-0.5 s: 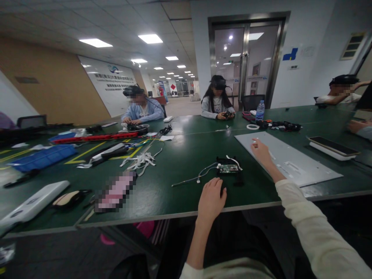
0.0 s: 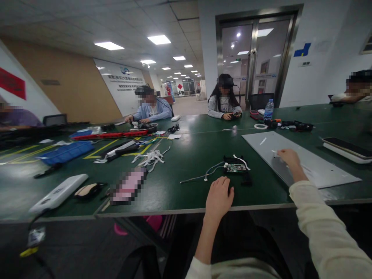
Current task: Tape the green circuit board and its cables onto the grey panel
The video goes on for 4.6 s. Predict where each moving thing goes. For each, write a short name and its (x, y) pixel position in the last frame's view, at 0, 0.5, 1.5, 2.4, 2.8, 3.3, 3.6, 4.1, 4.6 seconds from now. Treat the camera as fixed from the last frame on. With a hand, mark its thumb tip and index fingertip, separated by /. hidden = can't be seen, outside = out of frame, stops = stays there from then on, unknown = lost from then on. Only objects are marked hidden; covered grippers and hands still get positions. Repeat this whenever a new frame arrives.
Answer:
white tape strip: (275, 153) (271, 139) (212, 150) (203, 171) stops
white tape strip: (263, 141) (263, 141) (263, 141) (263, 141) (255, 140) (256, 139) (230, 135) (213, 151) (219, 154)
left hand: (232, 188)/(232, 180) (232, 188)/(233, 180) (207, 144)/(215, 145) (218, 157)/(221, 158) (218, 159)/(221, 160) (218, 159)/(222, 160) (219, 159)/(222, 160) (206, 146)/(218, 153) (216, 152)/(218, 152)
right hand: (278, 153)/(279, 155) (271, 140)/(270, 143) (218, 155)/(217, 161) (261, 131)/(259, 134) (260, 135)/(260, 137) (257, 137)/(258, 138) (237, 139)/(236, 138) (222, 152)/(221, 149) (224, 153)/(221, 153)

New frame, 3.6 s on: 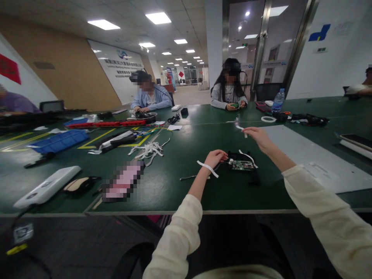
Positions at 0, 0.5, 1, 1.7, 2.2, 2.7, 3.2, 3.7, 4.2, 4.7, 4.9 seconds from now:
white tape strip: (241, 129) (220, 147) (225, 150) (224, 149) (224, 148) (224, 149) (222, 149) stops
left hand: (224, 155)/(227, 156) (209, 139)/(223, 148) (220, 147)/(223, 147) (218, 145)/(220, 146) (216, 144)/(219, 144) (215, 143)/(218, 144) (216, 143)/(218, 143) (211, 139)/(219, 142) (209, 138)/(222, 141) (225, 149)/(225, 149) (223, 148)/(223, 148)
right hand: (246, 133)/(244, 132) (229, 148)/(227, 144) (230, 149)/(227, 148) (230, 152)/(230, 153) (232, 151)/(232, 151) (233, 151)/(229, 151) (231, 154)/(228, 155) (233, 145)/(230, 145) (231, 150)/(229, 152) (229, 153)/(225, 152) (228, 154)/(224, 154)

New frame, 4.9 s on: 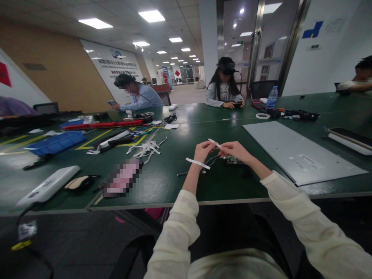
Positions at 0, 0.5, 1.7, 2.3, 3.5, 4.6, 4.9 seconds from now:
grey panel: (295, 151) (295, 151) (295, 151) (295, 151) (295, 151) (287, 149) (279, 148)
white tape strip: (198, 163) (198, 163) (199, 163) (200, 164) (202, 167) (210, 162) (201, 163)
white tape strip: (214, 143) (216, 145) (215, 143) (240, 135) (206, 160) (216, 160) (208, 161)
left hand: (216, 144)/(217, 144) (215, 143)/(215, 144) (213, 141)/(215, 144) (210, 139)/(217, 145) (223, 151)/(222, 145) (233, 168)/(232, 144) (228, 167)/(226, 143)
right hand: (221, 149)/(217, 149) (220, 148)/(216, 150) (222, 150)/(217, 149) (235, 141)/(227, 144) (235, 137)/(241, 126) (252, 146)/(253, 141) (244, 149)/(241, 145)

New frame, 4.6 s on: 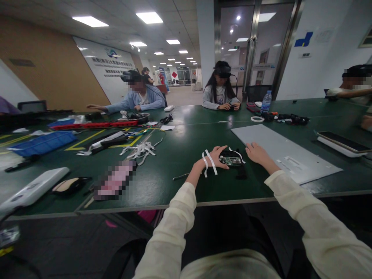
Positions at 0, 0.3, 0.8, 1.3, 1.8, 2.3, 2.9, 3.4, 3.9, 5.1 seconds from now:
green circuit board with black bracket and cables: (231, 160) (226, 160) (213, 153) (210, 156) (210, 157) (205, 144) (207, 139) (226, 158) (220, 161) (220, 161)
grey panel: (280, 152) (271, 151) (268, 150) (268, 151) (268, 151) (259, 155) (231, 164) (228, 167) (226, 169) (224, 168)
white tape strip: (237, 153) (232, 147) (234, 151) (232, 150) (242, 145) (233, 156) (224, 181) (291, 183) (260, 164) hidden
white tape strip: (205, 164) (197, 165) (183, 170) (181, 170) (182, 170) (178, 170) (170, 160) (197, 164) (172, 171) (172, 203)
white tape strip: (212, 162) (203, 163) (189, 165) (187, 165) (188, 166) (183, 165) (178, 156) (204, 162) (178, 167) (179, 193)
left hand: (228, 170)/(227, 146) (222, 169)/(222, 146) (209, 163)/(207, 144) (207, 164)/(204, 148) (208, 166)/(204, 148) (203, 156)/(195, 137) (204, 151)/(197, 126) (223, 168)/(222, 145) (199, 163)/(192, 149) (189, 177)/(187, 172)
right hand: (247, 149)/(248, 144) (238, 151)/(236, 147) (236, 152)/(233, 147) (239, 148)/(233, 145) (241, 151)/(240, 147) (232, 161)/(227, 154) (226, 187)/(212, 182) (275, 180)/(262, 176) (257, 172)/(251, 162) unknown

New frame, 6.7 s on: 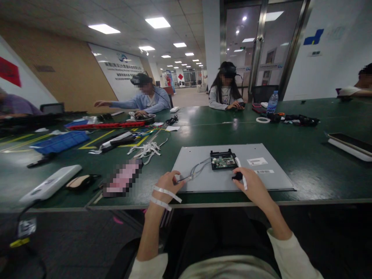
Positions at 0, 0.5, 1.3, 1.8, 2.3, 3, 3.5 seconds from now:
white tape strip: (242, 174) (242, 174) (243, 175) (247, 175) (245, 177) (234, 160) (233, 150)
white tape strip: (161, 204) (162, 206) (174, 212) (186, 206) (206, 197) (208, 172) (218, 154)
white tape strip: (167, 193) (168, 195) (179, 200) (190, 194) (210, 185) (211, 163) (221, 149)
left hand: (184, 180)/(180, 176) (184, 181)/(183, 179) (190, 179)/(189, 173) (198, 166)/(198, 162) (226, 164)/(226, 160) (228, 153)/(228, 155) (227, 146)/(228, 144)
right hand: (236, 180)/(234, 174) (237, 180)/(233, 172) (237, 182)/(233, 171) (240, 183)/(234, 175) (240, 185)/(233, 181) (245, 171)/(239, 169) (240, 155)/(237, 151)

